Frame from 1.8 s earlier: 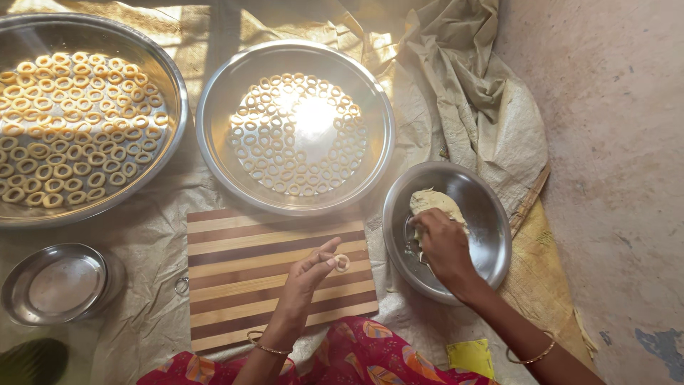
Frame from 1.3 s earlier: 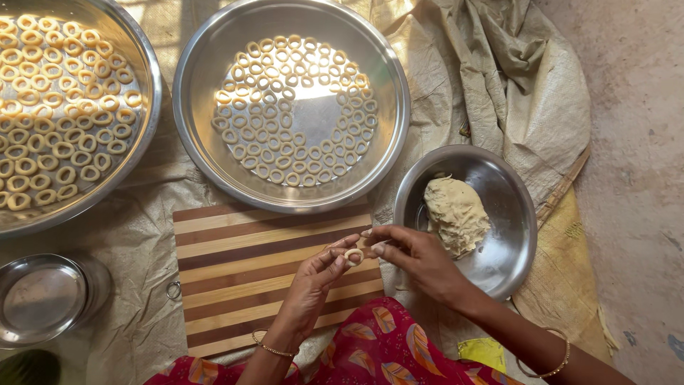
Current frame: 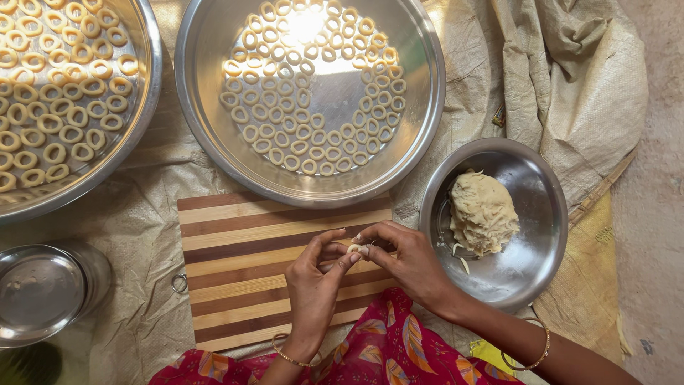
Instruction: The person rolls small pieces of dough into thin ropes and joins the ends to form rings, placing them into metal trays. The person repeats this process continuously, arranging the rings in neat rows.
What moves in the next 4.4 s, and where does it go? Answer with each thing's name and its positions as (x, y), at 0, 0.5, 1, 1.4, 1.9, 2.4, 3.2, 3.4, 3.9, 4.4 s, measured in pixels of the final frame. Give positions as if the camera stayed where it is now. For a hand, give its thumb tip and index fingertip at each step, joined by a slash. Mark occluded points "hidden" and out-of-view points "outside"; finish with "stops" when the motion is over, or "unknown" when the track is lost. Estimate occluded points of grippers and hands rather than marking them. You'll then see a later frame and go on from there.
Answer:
small dough ring: (356, 251) (357, 251) (359, 250) (356, 252) (355, 247) (351, 130) (326, 93) (325, 92) (324, 106) (324, 106)
left hand: (354, 252)/(345, 234) (350, 252)/(345, 233) (349, 254)/(351, 233) (348, 258)/(344, 232) (346, 252)/(344, 229) (299, 216)/(297, 199) (285, 210)/(287, 192) (286, 208)/(288, 191) (285, 208)/(286, 189) (276, 214)/(276, 194)
right hand: (361, 250)/(358, 241) (361, 250)/(358, 241) (365, 246)/(363, 237) (364, 250)/(360, 241) (363, 250)/(361, 238) (361, 139)/(359, 132) (342, 99)/(335, 95) (344, 102)/(334, 92) (405, 109)/(402, 98) (536, 207)/(534, 196)

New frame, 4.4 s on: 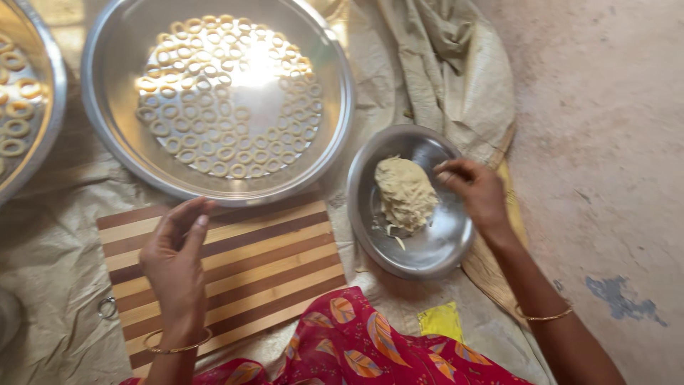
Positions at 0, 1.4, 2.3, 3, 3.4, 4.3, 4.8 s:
left hand: (204, 217)/(202, 198) (191, 232)/(188, 215) (182, 231)/(178, 214) (260, 230)/(265, 213) (265, 231)/(296, 204) (210, 237)/(268, 196) (223, 235)/(268, 194)
right hand: (444, 178)/(442, 170) (394, 229)/(385, 224) (413, 220)/(421, 206) (390, 232)/(380, 229) (294, 275)/(286, 259) (163, 234)/(163, 162) (160, 283)/(150, 216)

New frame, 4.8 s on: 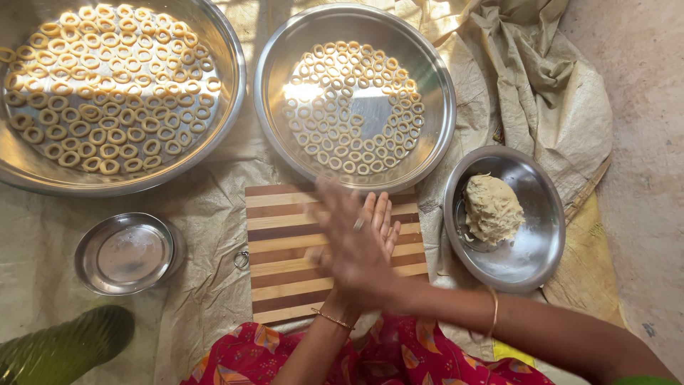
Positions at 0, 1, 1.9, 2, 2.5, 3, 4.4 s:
left hand: (331, 223)/(367, 195) (340, 222)/(382, 206) (343, 227)/(385, 209) (345, 225)/(392, 207) (347, 226)/(395, 209) (355, 227)/(400, 211) (350, 231)/(386, 213)
right hand: (306, 243)/(303, 192) (336, 209)/(336, 172) (304, 265)/(297, 212) (292, 292)/(279, 239) (331, 250)/(328, 199) (314, 306)/(295, 249) (342, 258)/(338, 209)

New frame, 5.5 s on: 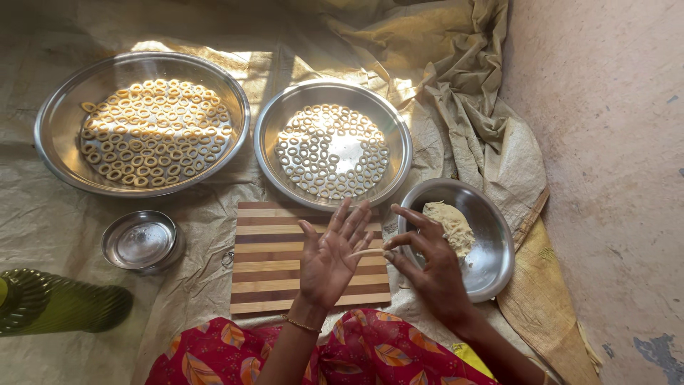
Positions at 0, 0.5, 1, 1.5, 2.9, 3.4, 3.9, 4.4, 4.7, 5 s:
small piece of dough: (369, 252) (341, 269) (344, 276) (358, 275) (339, 272) (339, 273) (339, 274) (339, 276) (329, 276) (321, 276)
left hand: (300, 220)/(352, 200) (309, 235)/(358, 212) (308, 233)/(339, 219) (328, 243)/(367, 219) (306, 249)/(344, 230) (300, 247)/(336, 224) (301, 249)/(339, 224) (310, 247)/(357, 233) (310, 251)/(343, 230) (309, 252)/(343, 232)
right hand: (387, 258)/(388, 254) (352, 277)/(356, 267) (351, 276)/(353, 264) (355, 216)/(355, 174) (312, 227)/(306, 199) (254, 302)/(254, 261) (286, 247)/(294, 207) (309, 208)/(318, 171) (271, 283)/(276, 242) (310, 229)/(319, 195)

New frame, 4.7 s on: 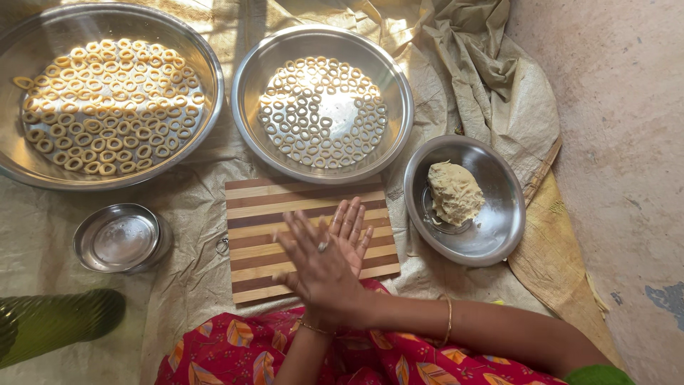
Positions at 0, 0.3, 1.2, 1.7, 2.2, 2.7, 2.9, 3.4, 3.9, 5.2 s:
small piece of dough: (336, 252) (328, 253) (345, 247) (353, 244) (331, 237) (365, 217) (368, 216) (360, 224) (362, 229) (361, 230)
left hand: (312, 227)/(345, 200) (311, 227)/(346, 202) (325, 230)/(357, 206) (313, 231)/(357, 206) (289, 227)/(329, 194) (345, 224)/(360, 219) (354, 232)/(365, 232) (350, 231)/(355, 228) (360, 236)/(363, 229) (356, 237)/(360, 235)
right hand: (276, 269)/(275, 223) (312, 205)/(317, 166) (315, 214)/(317, 170) (349, 177)/(362, 140) (347, 244)/(344, 222) (383, 207)/(379, 203) (384, 206)/(378, 201) (379, 227)/(378, 223) (372, 232)/(376, 222) (424, 192)/(418, 188)

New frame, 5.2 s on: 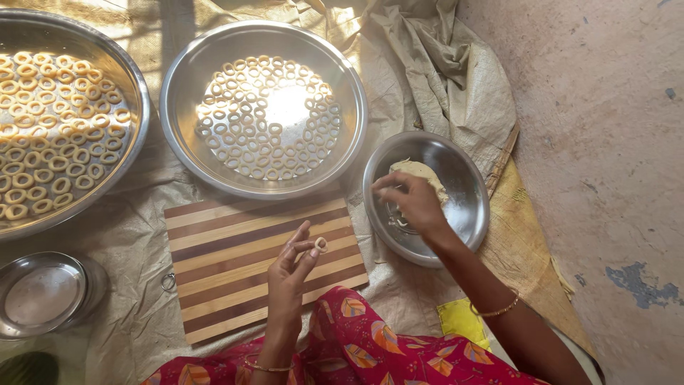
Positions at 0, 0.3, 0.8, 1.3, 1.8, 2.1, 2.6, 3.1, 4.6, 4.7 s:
small piece of dough: (321, 244) (321, 243) (322, 243) (325, 249) (320, 243) (322, 244) (320, 249) (307, 152) (278, 126) (278, 126)
left hand: (316, 252)/(321, 249) (310, 249)/(317, 242) (314, 247)/(321, 236) (317, 247)/(326, 251) (319, 247)/(320, 241) (314, 245)/(310, 234) (317, 258)/(318, 253) (237, 224)/(243, 218) (189, 202)/(195, 195) (190, 202)/(195, 195)
right hand: (385, 195)/(378, 190) (434, 186)/(431, 182) (434, 189)/(436, 177) (334, 249)/(324, 239) (330, 248)/(329, 236) (332, 248)/(330, 237) (329, 248)/(325, 240) (310, 157)/(308, 154) (293, 120)/(294, 115) (293, 122)/(294, 118)

